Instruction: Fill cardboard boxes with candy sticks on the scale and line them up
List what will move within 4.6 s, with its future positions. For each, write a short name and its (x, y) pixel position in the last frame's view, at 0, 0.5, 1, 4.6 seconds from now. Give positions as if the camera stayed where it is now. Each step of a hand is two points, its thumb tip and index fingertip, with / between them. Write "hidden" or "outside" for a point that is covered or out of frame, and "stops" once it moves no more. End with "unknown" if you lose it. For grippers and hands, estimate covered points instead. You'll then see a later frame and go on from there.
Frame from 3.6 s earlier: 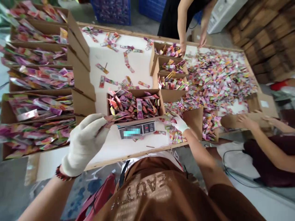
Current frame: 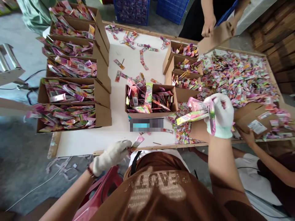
bunch of candy sticks: (197, 112) (197, 126) hidden hidden
left hand: (128, 148)/(130, 150) (175, 139)/(173, 135) (164, 151)/(165, 144) (90, 125)/(97, 128)
right hand: (215, 97)/(210, 100) (210, 104)/(202, 106) (194, 119)/(194, 118) (146, 111)/(145, 109)

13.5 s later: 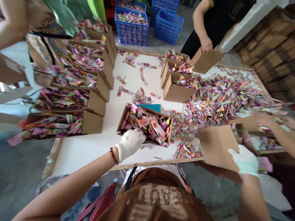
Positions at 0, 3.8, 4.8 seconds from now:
cardboard box of candy sticks: (145, 125) (66, 150) (66, 150)
cardboard box of candy sticks: (226, 146) (151, 111) (151, 111)
left hand: (139, 141)/(142, 140) (116, 138)/(117, 136) (153, 105)/(150, 100)
right hand: (229, 148)/(232, 151) (168, 140)/(169, 136) (178, 105)/(177, 106)

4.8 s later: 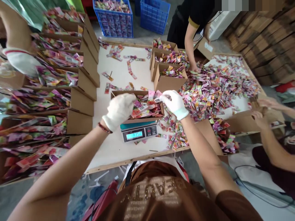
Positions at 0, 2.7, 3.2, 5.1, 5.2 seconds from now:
cardboard box of candy sticks: (216, 136) (201, 112) (139, 107) (137, 104) (137, 104)
left hand: (138, 98)/(135, 93) (117, 145)/(119, 147) (106, 124)/(111, 121) (145, 145)/(142, 143) (148, 144)/(145, 143)
right hand: (164, 96)/(163, 97) (204, 124)/(206, 127) (147, 119)/(146, 118) unknown

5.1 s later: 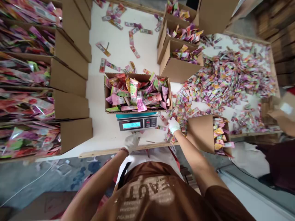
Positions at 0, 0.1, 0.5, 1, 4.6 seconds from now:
cardboard box of candy sticks: (209, 134) (209, 134) (209, 134) (209, 134) (121, 103)
red-pink candy stick: hidden hidden (165, 96) (152, 158) hidden
left hand: (142, 136)/(139, 134) (145, 135)/(142, 133) (148, 138)/(146, 137) (150, 162)/(148, 164) (80, 141)/(81, 132)

